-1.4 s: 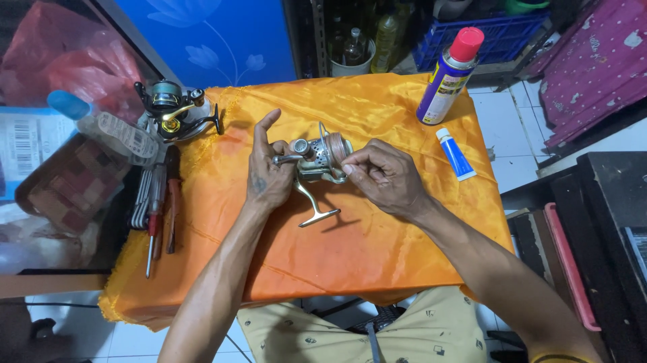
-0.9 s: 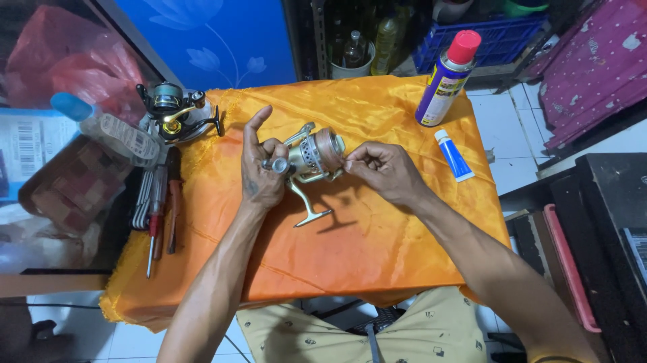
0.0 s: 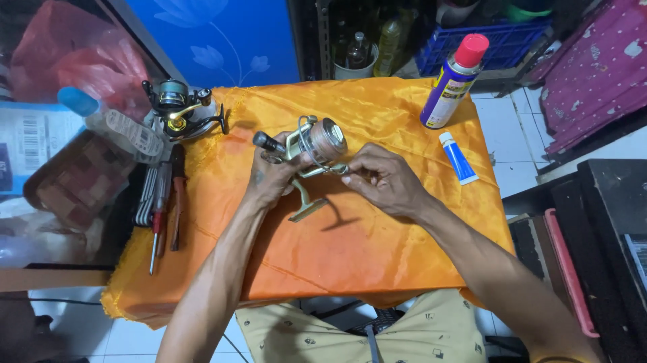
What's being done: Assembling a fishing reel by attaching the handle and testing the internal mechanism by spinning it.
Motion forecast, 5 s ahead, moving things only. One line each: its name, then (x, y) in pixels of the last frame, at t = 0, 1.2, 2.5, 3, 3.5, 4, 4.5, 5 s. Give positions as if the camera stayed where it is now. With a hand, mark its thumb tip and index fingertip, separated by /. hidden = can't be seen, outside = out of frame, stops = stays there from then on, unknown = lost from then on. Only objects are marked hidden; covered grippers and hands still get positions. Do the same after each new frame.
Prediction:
silver spinning fishing reel: (311, 148) (323, 158) (322, 161) (325, 165) (320, 161) (321, 160) (327, 160) (330, 162)
left hand: (319, 153)/(308, 136) (324, 159)/(310, 148) (334, 163)/(315, 150) (335, 164)/(327, 161) (333, 169)/(318, 152) (333, 161)/(321, 148) (334, 162)/(323, 148) (335, 180)/(307, 148)
right hand: (344, 179)/(346, 177) (363, 186)/(365, 191) (354, 199)/(357, 204) (352, 207)/(354, 209) (366, 172)/(365, 177) (354, 166)/(367, 142) (351, 173)/(359, 157) (354, 172)/(357, 152)

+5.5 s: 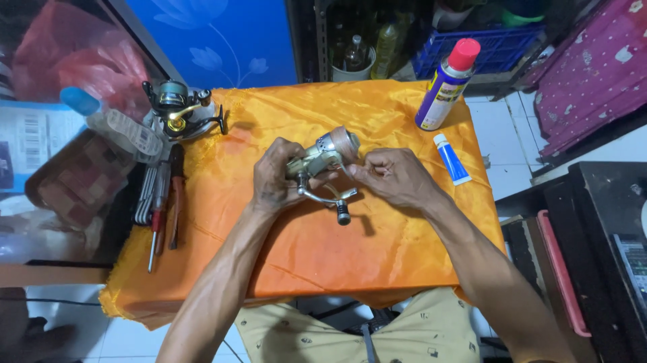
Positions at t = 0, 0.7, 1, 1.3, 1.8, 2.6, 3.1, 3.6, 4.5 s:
silver spinning fishing reel: (323, 158) (322, 156) (328, 161) (330, 163) (329, 164) (314, 179) (310, 175) (308, 177) (302, 175)
left hand: (322, 171)/(307, 155) (324, 173)/(301, 151) (322, 169)/(302, 154) (329, 179)/(300, 155) (319, 211)/(298, 148) (328, 166)/(324, 174) (322, 164)/(318, 169) (328, 165)/(322, 168) (308, 166)/(305, 174)
right hand: (349, 172)/(373, 181) (356, 157)/(384, 178) (353, 167)/(385, 182) (355, 167)/(387, 179) (357, 166)/(388, 181) (339, 182)/(373, 190) (336, 191)/(354, 207) (321, 196)/(333, 208) (321, 192)/(331, 200)

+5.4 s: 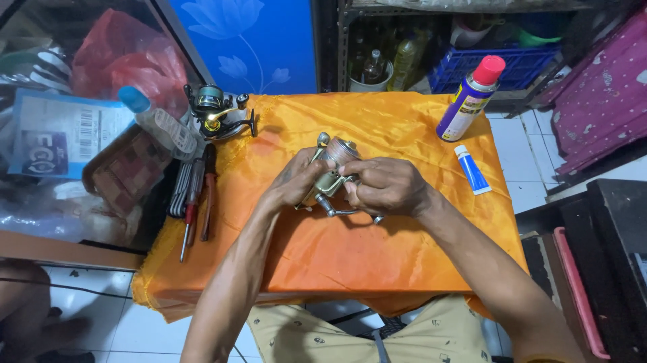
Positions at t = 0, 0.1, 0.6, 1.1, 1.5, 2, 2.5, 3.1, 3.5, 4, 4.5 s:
silver spinning fishing reel: (330, 171) (329, 172) (321, 167) (316, 168) (319, 164) (322, 165) (323, 166) (318, 170) (324, 171) stops
left hand: (328, 161)/(331, 174) (329, 163)/(330, 176) (325, 158)/(328, 171) (325, 159)/(323, 169) (327, 162)/(325, 159) (327, 162)/(321, 169) (328, 164)/(321, 169) (319, 163)/(316, 170) (323, 159)/(322, 164) (325, 159)/(325, 159) (327, 163)/(329, 162)
right hand: (348, 183)/(362, 195) (346, 184)/(359, 194) (338, 187)/(345, 182) (334, 175)/(341, 179) (339, 170)/(347, 179) (347, 158)/(369, 177) (349, 152)/(370, 172) (344, 161)/(367, 181) (349, 158)/(369, 178) stops

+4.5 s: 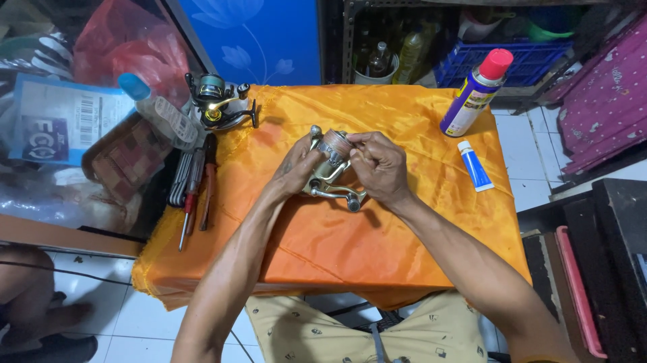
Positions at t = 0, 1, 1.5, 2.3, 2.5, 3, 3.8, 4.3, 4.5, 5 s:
silver spinning fishing reel: (328, 162) (332, 163) (324, 160) (320, 148) (326, 152) (332, 149) (369, 110) (361, 118) (347, 132) (321, 131)
small white tissue wad: hidden hidden hidden hidden hidden (307, 176) (307, 158) (308, 145) hidden hidden
left hand: (327, 157)/(329, 155) (333, 146)/(335, 150) (313, 124)/(331, 145) (299, 122)/(320, 136) (306, 125)/(326, 131) (294, 125)/(307, 113) (295, 123)/(296, 105) (301, 124)/(322, 129) (340, 156)/(341, 131) (312, 131)/(346, 122)
right hand: (351, 151)/(373, 171) (361, 143)/(384, 166) (404, 110)/(402, 118) (335, 166)/(346, 124) (330, 175)/(345, 125) (338, 140)/(340, 139) (390, 110)/(385, 122) (381, 116)/(378, 128) (366, 126)/(365, 133) (371, 123)/(346, 126)

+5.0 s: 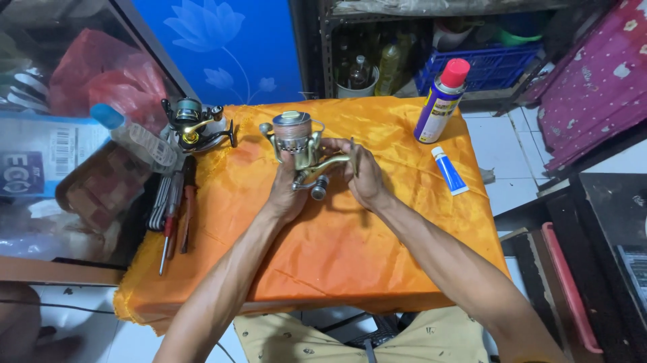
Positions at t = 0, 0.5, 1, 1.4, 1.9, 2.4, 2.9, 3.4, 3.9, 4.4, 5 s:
silver spinning fishing reel: (295, 146) (290, 143) (282, 148) (272, 144) (277, 144) (283, 141) (289, 142) (293, 146) (303, 146) (326, 138) (334, 132)
small white tissue wad: hidden hidden hidden (338, 135) (351, 139) (370, 141) hidden hidden hidden hidden hidden
left hand: (286, 147)/(320, 137) (271, 146)/(314, 134) (252, 146)/(301, 133) (239, 146)/(288, 130) (238, 144)/(286, 129) (259, 139)/(294, 128) (312, 151)/(299, 143) (309, 160)/(300, 145) (309, 154)/(307, 150) (306, 149)/(317, 138) (336, 171)/(322, 144)
right hand: (343, 136)/(321, 140) (308, 190)/(303, 164) (315, 188)/(323, 185) (339, 131)/(335, 156) (356, 129)/(343, 133) (358, 124)/(354, 133) (361, 127)/(350, 123) (348, 142)/(332, 147) (353, 133)/(344, 155) (384, 126)/(368, 155) (394, 123)/(377, 151)

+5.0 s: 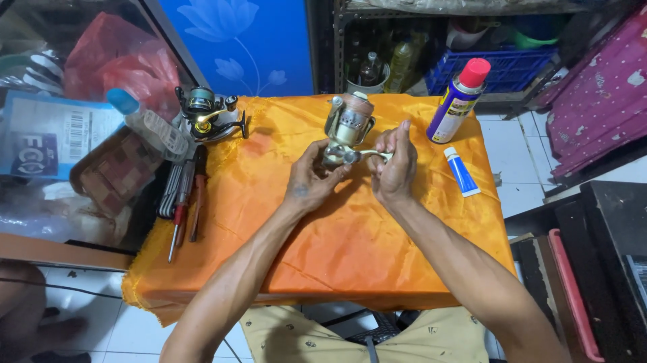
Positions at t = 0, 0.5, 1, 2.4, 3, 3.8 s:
silver spinning fishing reel: (347, 128) (342, 133) (351, 129) (330, 160) (318, 148) (333, 141)
small white tissue wad: hidden hidden hidden (366, 170) (358, 159) (357, 151)
left hand: (347, 168)/(334, 140) (343, 176)/(329, 153) (336, 162)/(320, 159) (311, 147)/(350, 144) (307, 150)/(309, 136) (252, 120)/(227, 98)
right hand: (409, 122)/(390, 149) (392, 132)/(376, 159) (381, 137)/(370, 160) (383, 164)/(351, 160) (365, 143)/(350, 142) (339, 140)/(343, 150)

